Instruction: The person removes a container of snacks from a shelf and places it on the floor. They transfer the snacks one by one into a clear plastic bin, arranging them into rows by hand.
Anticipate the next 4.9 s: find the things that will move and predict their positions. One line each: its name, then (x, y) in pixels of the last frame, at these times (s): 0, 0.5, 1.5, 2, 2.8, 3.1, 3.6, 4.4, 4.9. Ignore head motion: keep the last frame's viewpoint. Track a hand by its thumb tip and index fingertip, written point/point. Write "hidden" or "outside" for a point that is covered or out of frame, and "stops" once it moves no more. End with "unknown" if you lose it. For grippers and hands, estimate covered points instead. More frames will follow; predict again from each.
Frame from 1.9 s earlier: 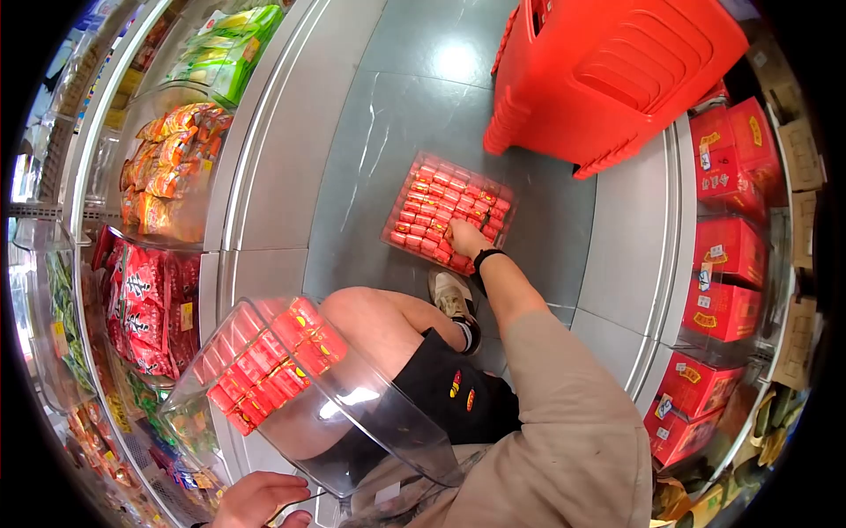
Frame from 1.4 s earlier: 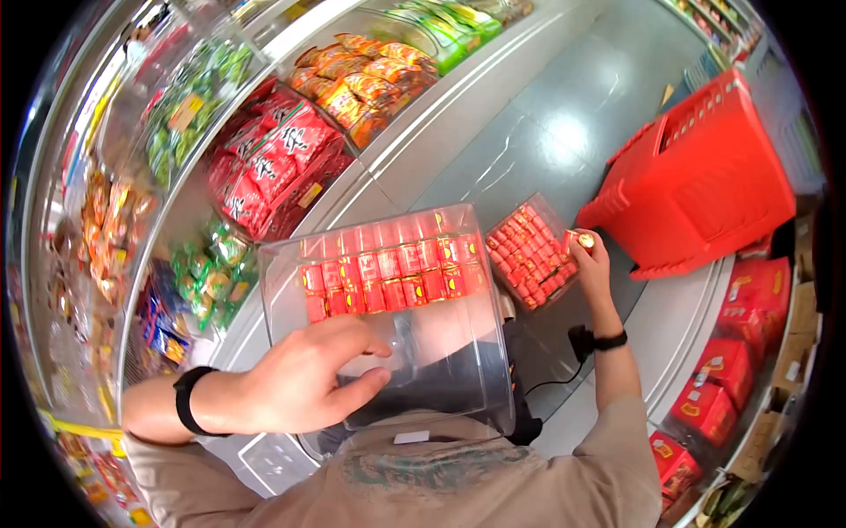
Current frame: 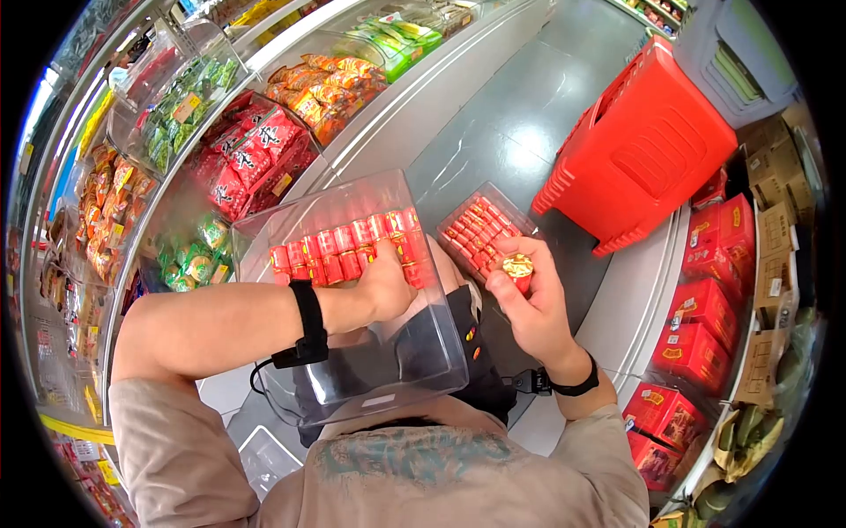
clear plastic bin: (352, 297) (354, 293) (348, 302) (338, 302) (356, 291) (355, 288) (355, 288) (355, 288) (348, 271)
red snack roll: (517, 273) (517, 281) (393, 263) (394, 282) (406, 271) stops
left hand: (425, 289)/(406, 262) (433, 313)/(421, 281) (387, 289)/(380, 249) (395, 297)/(383, 266) (419, 295)/(397, 290) (404, 284)/(393, 273) (393, 284)/(394, 269) (395, 280)/(386, 272) (395, 271)/(379, 274)
right hand: (490, 279)/(498, 250) (501, 305)/(513, 260) (406, 276)/(416, 256) (502, 263)/(504, 259) (500, 267)/(502, 257) (486, 278)/(498, 265) (479, 275)/(487, 269) (480, 272)/(483, 260) (489, 276)/(499, 275)

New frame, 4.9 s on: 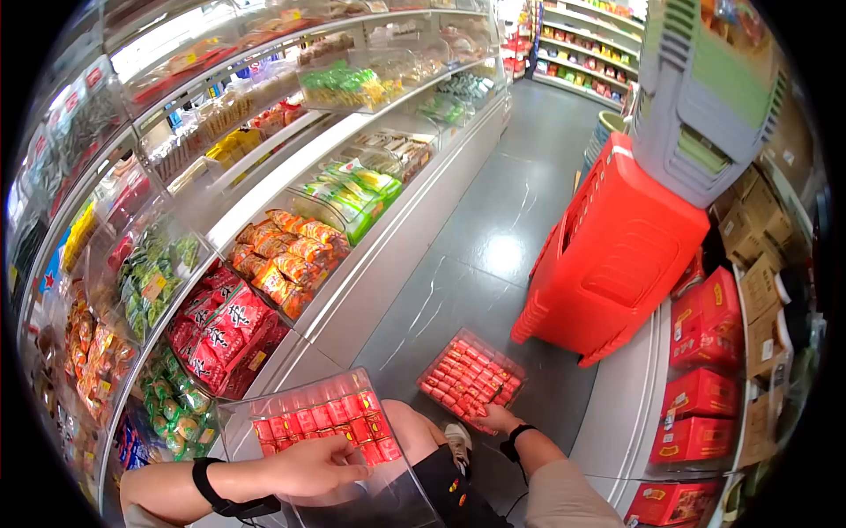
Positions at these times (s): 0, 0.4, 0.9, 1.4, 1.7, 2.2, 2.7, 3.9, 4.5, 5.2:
clear plastic bin: (328, 455) (327, 480) (301, 523) (325, 485) (332, 475) (336, 474) (305, 510) (331, 483) (300, 516) (329, 486)
red snack roll: hidden hidden (311, 486) (338, 492) (367, 463) (368, 460) hidden (359, 469) stops
red snack roll: hidden (508, 413) (370, 511) (414, 486) (417, 492) (417, 495) (374, 490) (355, 467) (348, 471) (341, 474)
red snack roll: hidden (513, 369) (358, 433) (403, 417) (407, 425) (410, 426) (385, 421) (384, 419) (330, 479) (328, 470)
left hand: (368, 474)/(355, 470) (368, 470)/(363, 448) (302, 448)/(322, 459) (354, 473)/(341, 472) (361, 468)/(346, 457) (370, 479)/(360, 468) (386, 520)/(349, 474) (356, 484)/(351, 479) (315, 527)/(306, 491) (309, 493)/(319, 481)
right hand: (473, 420)/(484, 416) (493, 377)/(493, 372) (307, 471)/(312, 466) (363, 448)/(366, 449) (371, 456)/(374, 453) (374, 452)/(374, 451) (344, 444)/(346, 442) (363, 455)/(364, 443) (318, 516)/(316, 479) (353, 524)/(348, 490)

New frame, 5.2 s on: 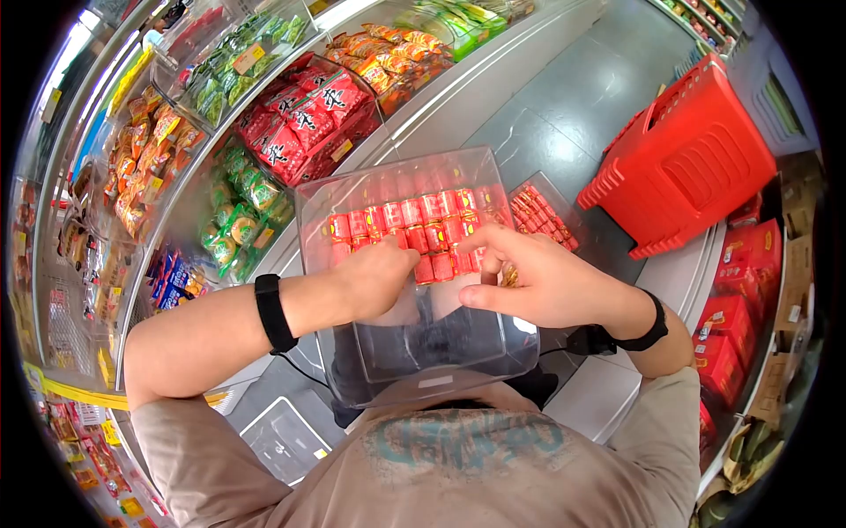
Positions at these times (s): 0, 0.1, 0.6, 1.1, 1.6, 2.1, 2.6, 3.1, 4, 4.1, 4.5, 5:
red snack roll: (508, 273) (516, 274) (536, 248) (423, 274) (380, 281) stops
red snack roll: hidden hidden hidden hidden hidden hidden hidden hidden (576, 186) (577, 188) (566, 241) (566, 239)
red snack roll: hidden hidden hidden hidden hidden hidden hidden hidden (598, 180) (605, 180) (592, 228) (590, 228)
left hand: (392, 285)/(404, 271) (390, 292)/(404, 269) (406, 298)/(406, 246) (418, 306)/(432, 269) (381, 290)/(380, 279) (392, 298)/(384, 279) (413, 292)/(396, 265) (507, 173)/(476, 160) (439, 176)/(421, 173) (435, 260)/(411, 253) (408, 287)/(394, 291) (411, 288)/(397, 287)
right hand: (472, 299)/(468, 257) (482, 300)/(475, 258) (519, 270)/(512, 225) (420, 294)/(427, 224) (493, 245)/(506, 205) (511, 251)/(525, 212) (592, 222)/(593, 226) (517, 249)/(531, 245) (589, 179)/(587, 170) (593, 180)/(590, 168) (583, 231)/(576, 211) (583, 229)/(570, 211)

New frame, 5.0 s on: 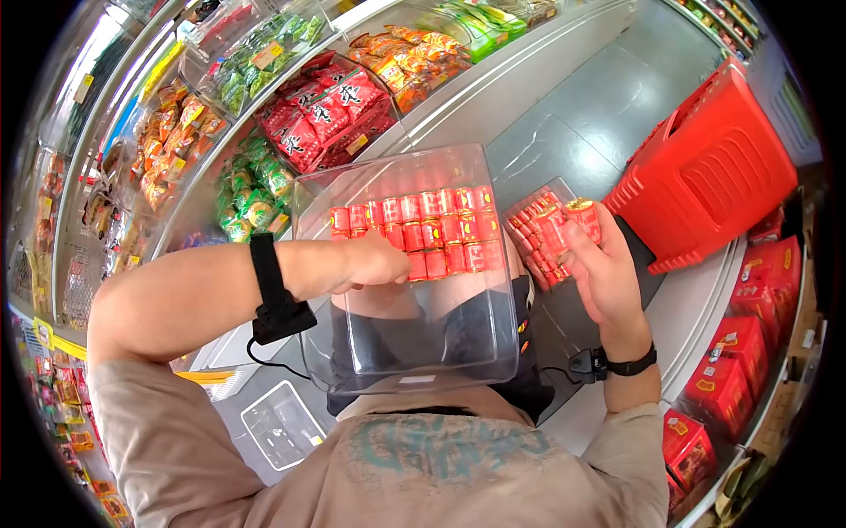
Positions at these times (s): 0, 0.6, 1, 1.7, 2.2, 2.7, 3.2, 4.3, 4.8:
red snack roll: (551, 231) (404, 228) (357, 273) (350, 273) (353, 270) (358, 269) (353, 274) stops
red snack roll: (582, 222) (438, 220) (478, 210) (499, 215) (505, 226) (502, 227) (474, 225) (334, 280) (350, 270)
left hand: (403, 275)/(392, 275) (415, 268)/(396, 214) (364, 307)/(375, 267) (362, 299)/(355, 282) (380, 304)/(391, 270) (405, 315)/(411, 284) (378, 264)/(380, 210) (329, 296)/(340, 281) (351, 321)/(356, 278)
right hand: (572, 222)/(562, 204) (418, 230)/(421, 218) (453, 223)/(455, 204) (483, 225)/(484, 202) (491, 238)/(490, 211) (496, 235)/(487, 216) (474, 243)/(477, 206) (480, 252)/(485, 241) (619, 207)/(618, 212)

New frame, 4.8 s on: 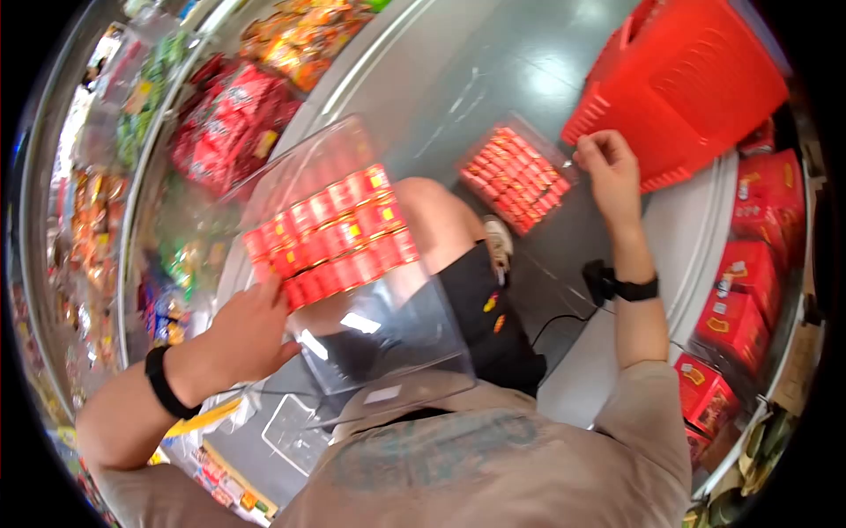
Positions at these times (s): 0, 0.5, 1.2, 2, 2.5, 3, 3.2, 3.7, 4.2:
red snack roll: (276, 297) (292, 282) hidden hidden hidden hidden hidden hidden hidden
red snack roll: hidden hidden hidden (516, 170) (390, 256) (418, 280) (423, 270) (426, 266) (429, 262)
red snack roll: hidden hidden hidden (563, 155) (451, 222) (526, 248) (538, 256) (448, 245) (378, 292)
left hand: (293, 353)/(285, 304) (285, 333)/(288, 268) (269, 201)/(273, 215) (328, 243)/(325, 101) (393, 306)/(381, 240) (424, 310)/(411, 270) (415, 288)/(405, 262) (399, 325)/(379, 260) (383, 325)/(368, 305)
right hand: (583, 140)/(583, 145) (522, 182)/(534, 168) (516, 169)/(527, 160) (519, 162)/(509, 112) (391, 243)/(397, 215) (518, 290)/(500, 243) (531, 297)/(517, 246) (442, 290)/(468, 226) (418, 257)/(431, 224)

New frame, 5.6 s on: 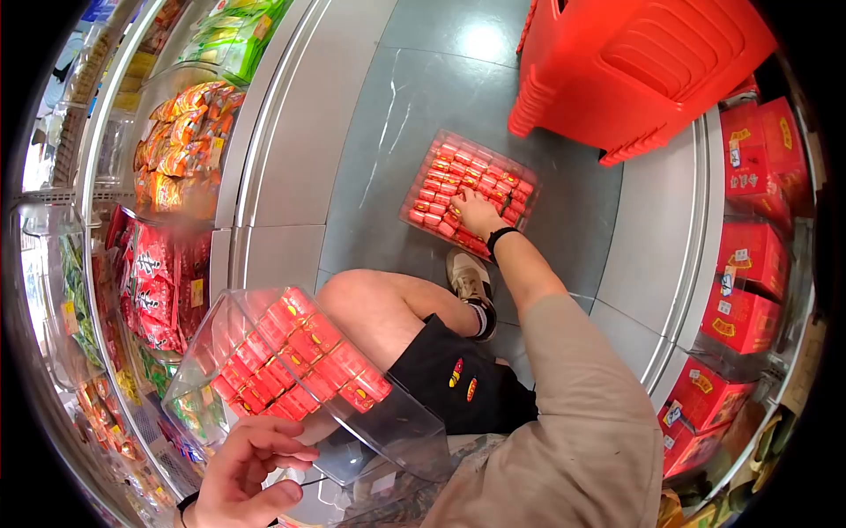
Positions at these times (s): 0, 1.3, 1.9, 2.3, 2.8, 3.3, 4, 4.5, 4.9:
clear plastic bin: (307, 393) (307, 393) (307, 393) (316, 404) (311, 408) (307, 423) (297, 459) (297, 459) (299, 441)
red snack roll: hidden hidden (312, 517) (344, 458) (344, 455) (340, 466) stops
red snack roll: hidden (423, 391) (341, 509) (364, 519) (366, 515) (352, 516) (333, 515) (334, 473) (334, 449)
left hand: (297, 490)/(295, 432) (311, 524)/(278, 486) (336, 501)/(320, 477) (360, 452)/(341, 436) (363, 460)/(344, 440) (371, 475)/(360, 467) (346, 527)/(313, 514) (349, 483)/(343, 474) (352, 480)/(343, 447)
right hand: (462, 213)/(453, 200) (428, 403)/(409, 367) (365, 513)/(311, 502) (378, 523)/(335, 512) (383, 518)/(341, 511) (372, 519)/(326, 513) (347, 522)/(312, 511) outside/(319, 510) (351, 524)/(353, 504)

